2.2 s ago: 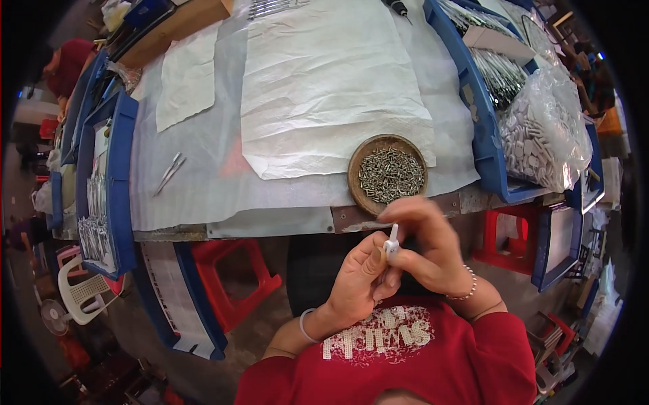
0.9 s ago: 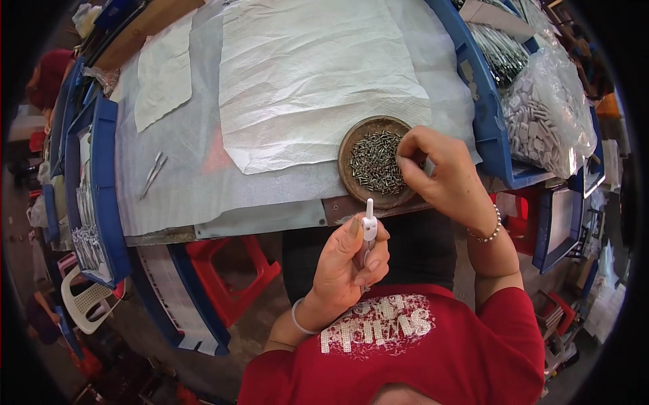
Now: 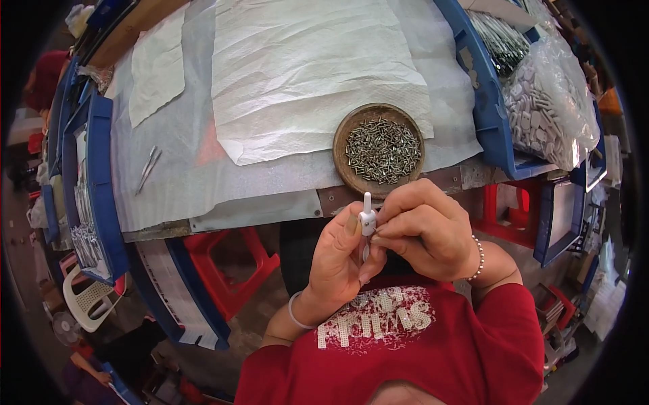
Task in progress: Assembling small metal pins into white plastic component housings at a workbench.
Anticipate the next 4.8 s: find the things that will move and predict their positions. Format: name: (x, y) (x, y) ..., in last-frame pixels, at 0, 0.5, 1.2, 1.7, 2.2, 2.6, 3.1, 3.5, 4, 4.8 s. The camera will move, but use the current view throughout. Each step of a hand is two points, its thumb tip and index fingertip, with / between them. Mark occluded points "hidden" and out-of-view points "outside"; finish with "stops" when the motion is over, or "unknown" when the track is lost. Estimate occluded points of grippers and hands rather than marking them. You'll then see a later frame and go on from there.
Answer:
metal drawing compass with white head: (365, 238) (370, 239) (382, 241) (380, 255) (354, 255) (325, 285) outside outside stops
pointed metal compass leg: (149, 171) (149, 171) (149, 171) (149, 171) (149, 171) (149, 171) (149, 171) (149, 171) (149, 171) (158, 155)
left hand: (344, 215)/(373, 218) (355, 229)/(372, 226) (368, 219)/(399, 225) (370, 224)/(396, 239) (360, 226)/(381, 217) (347, 231)/(374, 216) (241, 179)/(263, 146) (251, 188)/(267, 156) (259, 214)/(277, 173) (158, 164)/(157, 162)
right hand: (378, 238)/(388, 228) (383, 234)/(393, 223) (392, 224)/(384, 217) (400, 139)/(398, 173) (381, 242)/(379, 232) (360, 290)/(362, 273) outside outside outside (409, 277)/(399, 261)

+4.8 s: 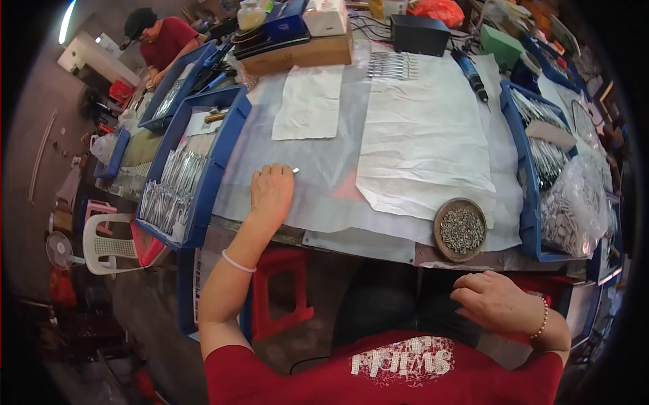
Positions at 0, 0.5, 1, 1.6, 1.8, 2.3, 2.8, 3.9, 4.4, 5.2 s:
pointed metal compass leg: (292, 171) (357, 216) (449, 297) (445, 302) (447, 305) (446, 309) (443, 296) (419, 291) (419, 297) (441, 290)
left hand: (285, 178)/(283, 176) (344, 215)/(338, 209) (432, 314)/(437, 296) (442, 314)/(445, 313) (444, 312)/(449, 314) (443, 305)/(451, 309) (440, 290)/(449, 293) (416, 304)/(422, 289) (417, 301)/(427, 296) (437, 302)/(437, 294)
right hand: (462, 315)/(460, 300) (442, 305)/(439, 287) (466, 277)/(456, 277) (446, 301)/(449, 298) (449, 296)/(449, 296) (447, 288)/(447, 288) (443, 271)/(443, 272) (537, 144)/(530, 139) (573, 141)/(575, 137) (445, 293)/(447, 285)

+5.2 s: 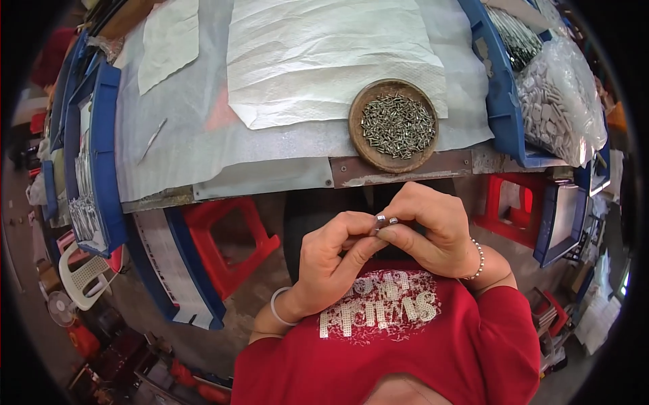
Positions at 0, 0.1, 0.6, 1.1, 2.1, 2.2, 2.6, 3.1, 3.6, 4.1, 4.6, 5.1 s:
pointed metal compass leg: (378, 223) (386, 224) (390, 226) (379, 246) (402, 231) (419, 231) (430, 241) (425, 238) (422, 238) (406, 243) (403, 253) (401, 256)
second metal compass leg: (392, 221) (394, 222) (398, 225) (385, 246) (408, 233) (424, 233) (435, 243) (429, 239) (427, 239) (412, 244) (409, 255) (407, 258)
white plastic compass head: hidden hidden hidden hidden hidden hidden hidden hidden (579, 131) (431, 213) (421, 218) (422, 230)
left hand: (377, 240)/(375, 228) (381, 241)/(377, 230) (385, 242)/(385, 231) (387, 231)/(384, 230) (391, 198)/(409, 217) (404, 201)/(419, 223) (431, 216)/(442, 238) (427, 217)/(435, 234) (422, 221)/(431, 238) (398, 217)/(421, 241) (401, 219)/(422, 246) (400, 223)/(424, 248)
right hand: (384, 230)/(384, 219) (384, 232)/(386, 220) (389, 236)/(392, 224) (382, 198)/(391, 209) (419, 203)/(422, 212) (437, 217)/(437, 223) (608, 131)/(607, 128) (584, 92)/(586, 94) (579, 142)/(583, 128) (443, 220)/(440, 201) (439, 222)/(433, 205) (443, 231)/(431, 215)

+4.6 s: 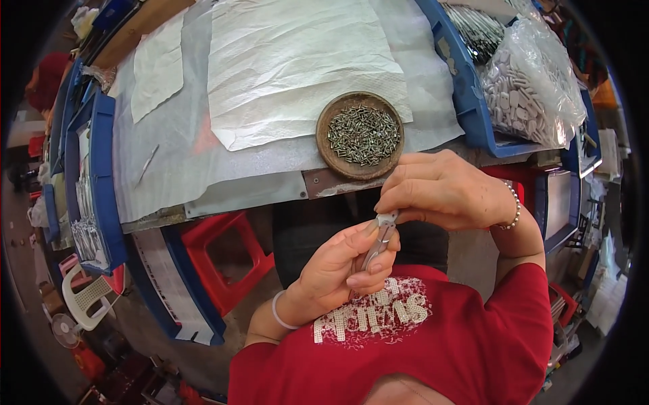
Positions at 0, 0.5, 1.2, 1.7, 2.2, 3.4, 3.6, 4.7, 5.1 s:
pointed metal compass leg: (373, 253) (371, 256) (372, 247) (370, 238) (364, 240) (338, 224) (338, 222) (349, 231) (347, 234)
second metal compass leg: (379, 254) (377, 257) (377, 247) (375, 238) (370, 238) (343, 222) (343, 220) (353, 230) (351, 233)
white plastic compass head: (386, 219) (387, 229) (378, 223) (373, 217) (369, 210) (339, 193) (339, 193) (351, 196) (351, 201)
small metal pin: hidden hidden hidden hidden hidden hidden (358, 134) (353, 208) (350, 211)
left hand: (369, 221)/(392, 245) (367, 225)/(393, 247) (362, 225)/(389, 236) (359, 214)/(387, 227) (352, 208)/(380, 220) (317, 199)/(352, 204) (322, 197)/(352, 203) (331, 196)/(358, 205) (335, 206)/(354, 201)
right hand: (405, 220)/(395, 204) (407, 228)/(391, 213) (396, 132)/(387, 157) (352, 127)/(352, 151) (336, 119)/(337, 146) (372, 137)/(371, 127) (369, 131)/(375, 123) (360, 209)/(361, 199) (353, 212)/(357, 199)

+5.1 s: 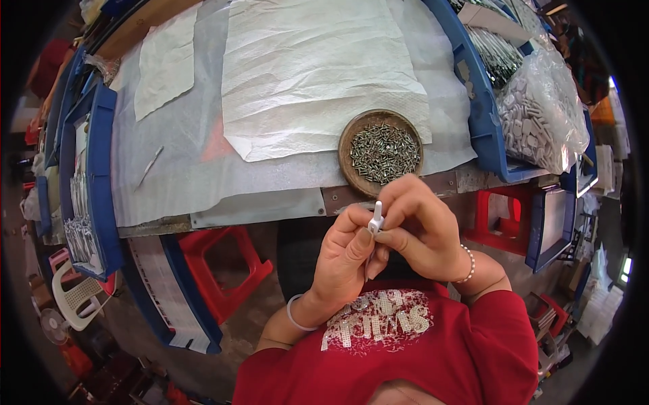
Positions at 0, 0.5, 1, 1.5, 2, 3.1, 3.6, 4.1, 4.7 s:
pointed metal compass leg: (369, 254) (381, 263) (371, 265) (363, 248) (364, 254) (353, 261) (331, 197) outside (258, 4)
second metal compass leg: (373, 254) (384, 263) (375, 265) (367, 248) (368, 255) (358, 260) (338, 201) (256, 1) (259, 6)
white plastic compass head: (376, 223) (388, 236) (382, 232) (370, 216) (374, 222) (363, 224) (351, 170) hidden hidden
small metal pin: hidden hidden hidden (386, 216) (378, 229) hidden hidden hidden hidden
left hand: (360, 227)/(376, 222) (372, 239)/(393, 227) (364, 231)/(389, 236) (349, 213)/(376, 222) (360, 226)/(376, 227) (350, 225)/(372, 225) (279, 223)/(294, 184) (138, 339)/(226, 270) (234, 175)/(248, 114)
right hand: (378, 233)/(385, 222) (386, 245)/(381, 233) (402, 158)/(400, 146) (396, 217)/(403, 207) (386, 234)/(393, 216) (397, 207)/(384, 201) (400, 165)/(395, 146) outside outside

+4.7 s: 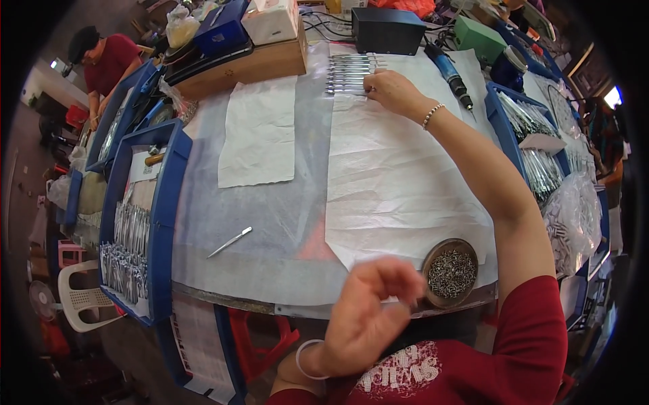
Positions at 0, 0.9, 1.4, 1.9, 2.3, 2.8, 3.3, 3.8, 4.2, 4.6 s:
left hand: (397, 314)/(403, 266) (375, 297)/(348, 257) (348, 331)/(345, 318) (361, 303)/(338, 281) (353, 335)/(341, 321) (358, 303)/(349, 267) (343, 300)/(351, 282) (343, 305)/(350, 287) (355, 338)/(360, 324) unknown
right hand: (372, 93)/(373, 90) outside unknown

